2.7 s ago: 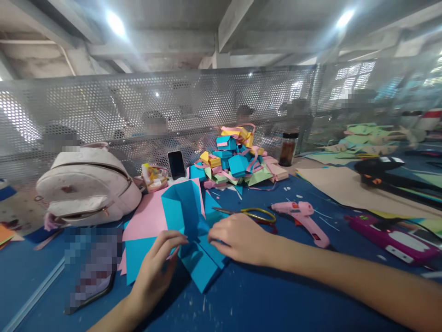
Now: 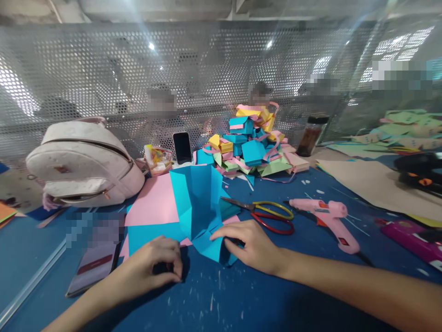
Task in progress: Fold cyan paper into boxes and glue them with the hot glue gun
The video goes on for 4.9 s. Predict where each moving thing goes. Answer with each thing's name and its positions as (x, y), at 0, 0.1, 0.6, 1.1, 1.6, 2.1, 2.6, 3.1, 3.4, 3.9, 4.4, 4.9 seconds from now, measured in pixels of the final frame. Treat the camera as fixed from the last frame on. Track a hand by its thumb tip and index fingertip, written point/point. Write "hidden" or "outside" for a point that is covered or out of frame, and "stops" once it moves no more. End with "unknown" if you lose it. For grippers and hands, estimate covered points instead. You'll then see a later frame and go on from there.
creased cyan paper sheet: (202, 214) (202, 214) (202, 214) (201, 216) (200, 219) (200, 220) (200, 221) (200, 221) (200, 223) (200, 231) (207, 236) (215, 232)
left hand: (183, 279)/(179, 282) (185, 285)/(182, 285) (185, 285)/(184, 290) (185, 290)/(180, 293) (176, 265)/(175, 275) (171, 249)/(173, 254) (183, 287)/(180, 291) (183, 281)/(180, 287) (173, 268)/(172, 278) (162, 282)/(174, 275) (196, 267)/(208, 258) (199, 259)/(206, 251)
right hand: (224, 239)/(210, 240) (224, 239)/(210, 241) (224, 240)/(210, 241) (224, 243)/(210, 245) (224, 249)/(211, 251) (224, 250)/(211, 251) (223, 250)/(211, 252) (223, 250)/(211, 252) (223, 252)/(211, 254) (224, 266)/(212, 264) (237, 297)/(215, 259) (242, 245)/(230, 241)

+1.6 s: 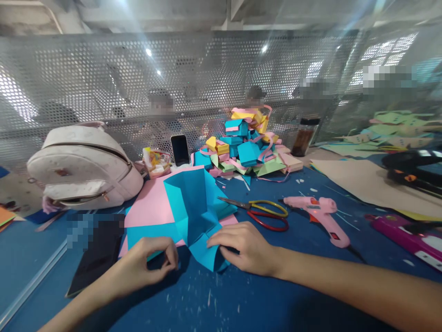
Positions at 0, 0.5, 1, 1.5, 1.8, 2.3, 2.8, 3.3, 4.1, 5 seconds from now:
creased cyan paper sheet: (198, 218) (197, 219) (197, 220) (197, 219) (198, 221) (197, 229) (204, 232) (211, 230) (211, 213) (213, 227)
left hand: (174, 262)/(174, 271) (169, 247)/(172, 252) (181, 283)/(178, 287) (181, 278)/(178, 284) (172, 266)/(171, 276) (161, 277)/(173, 272) (193, 263)/(206, 254) (196, 255)/(203, 248) (198, 240)/(194, 241) (202, 251)/(209, 231)
right hand: (220, 246)/(208, 248) (220, 246)/(208, 249) (219, 247)/(208, 249) (219, 247)/(208, 249) (220, 249)/(208, 251) (220, 261)/(208, 260) (232, 289)/(211, 254) (238, 241)/(226, 238) (235, 233)/(238, 234) (234, 248)/(223, 232)

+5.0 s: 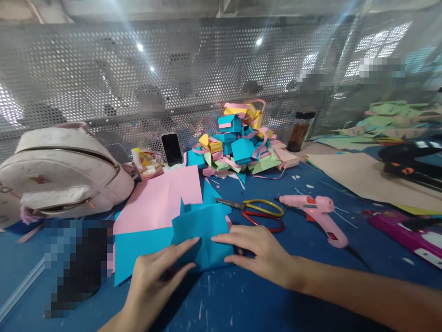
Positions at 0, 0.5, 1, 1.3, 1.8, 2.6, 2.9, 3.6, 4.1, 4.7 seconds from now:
left hand: (191, 262)/(198, 240) (193, 264)/(198, 244) (195, 260)/(196, 246) (204, 260)/(206, 252) (201, 261)/(207, 257) (186, 254)/(192, 237) (186, 254)/(194, 239) (199, 264)/(204, 244) (192, 265)/(200, 253) (202, 264)/(203, 259)
right hand: (226, 257)/(213, 240) (226, 255)/(214, 237) (225, 257)/(219, 246) (222, 258)/(218, 251) (222, 260)/(219, 254) (224, 257)/(219, 236) (224, 251)/(220, 238) (222, 257)/(213, 251) (225, 258)/(216, 243) (223, 260)/(226, 253)

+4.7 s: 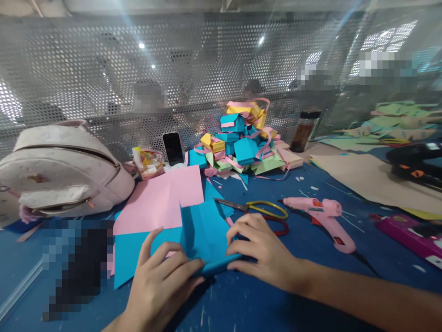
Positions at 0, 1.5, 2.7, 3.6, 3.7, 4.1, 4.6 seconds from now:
left hand: (204, 269)/(205, 263) (200, 269)/(199, 279) (208, 291)/(203, 301) (196, 284)/(195, 303) (192, 275)/(195, 290) (202, 267)/(204, 260) (193, 269)/(194, 248)
right hand: (226, 265)/(229, 257) (230, 264)/(228, 268) (227, 277)/(235, 283) (233, 270)/(234, 278) (236, 270)/(233, 273) (222, 268)/(226, 261) (222, 264)/(228, 249)

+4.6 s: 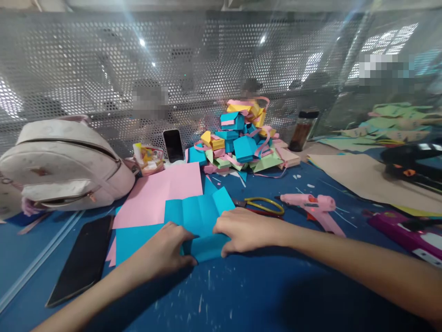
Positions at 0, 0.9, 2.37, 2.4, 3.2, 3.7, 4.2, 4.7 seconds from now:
left hand: (192, 260)/(193, 240) (197, 262)/(193, 236) (195, 265)/(192, 235) (194, 265)/(191, 235) (185, 256)/(198, 262) (182, 257)/(197, 261) stops
right hand: (220, 255)/(226, 241) (216, 256)/(212, 235) (220, 256)/(215, 234) (220, 255)/(215, 234) (231, 253)/(234, 253) stops

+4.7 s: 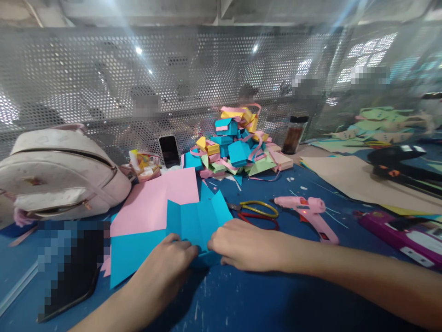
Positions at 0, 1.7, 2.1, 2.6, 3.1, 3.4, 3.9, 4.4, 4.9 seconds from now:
creased cyan paper sheet: (198, 229) (196, 199) (191, 189) (199, 193) (188, 204) (189, 206) (195, 204) (201, 205) (200, 205)
right hand: (225, 261)/(228, 258) (214, 229)/(195, 226) (217, 220)/(197, 219) (201, 228)/(198, 227) (202, 238)/(193, 246) (193, 252)/(195, 249) (196, 247)/(188, 250) (192, 254)/(203, 253) (195, 214)/(200, 237)

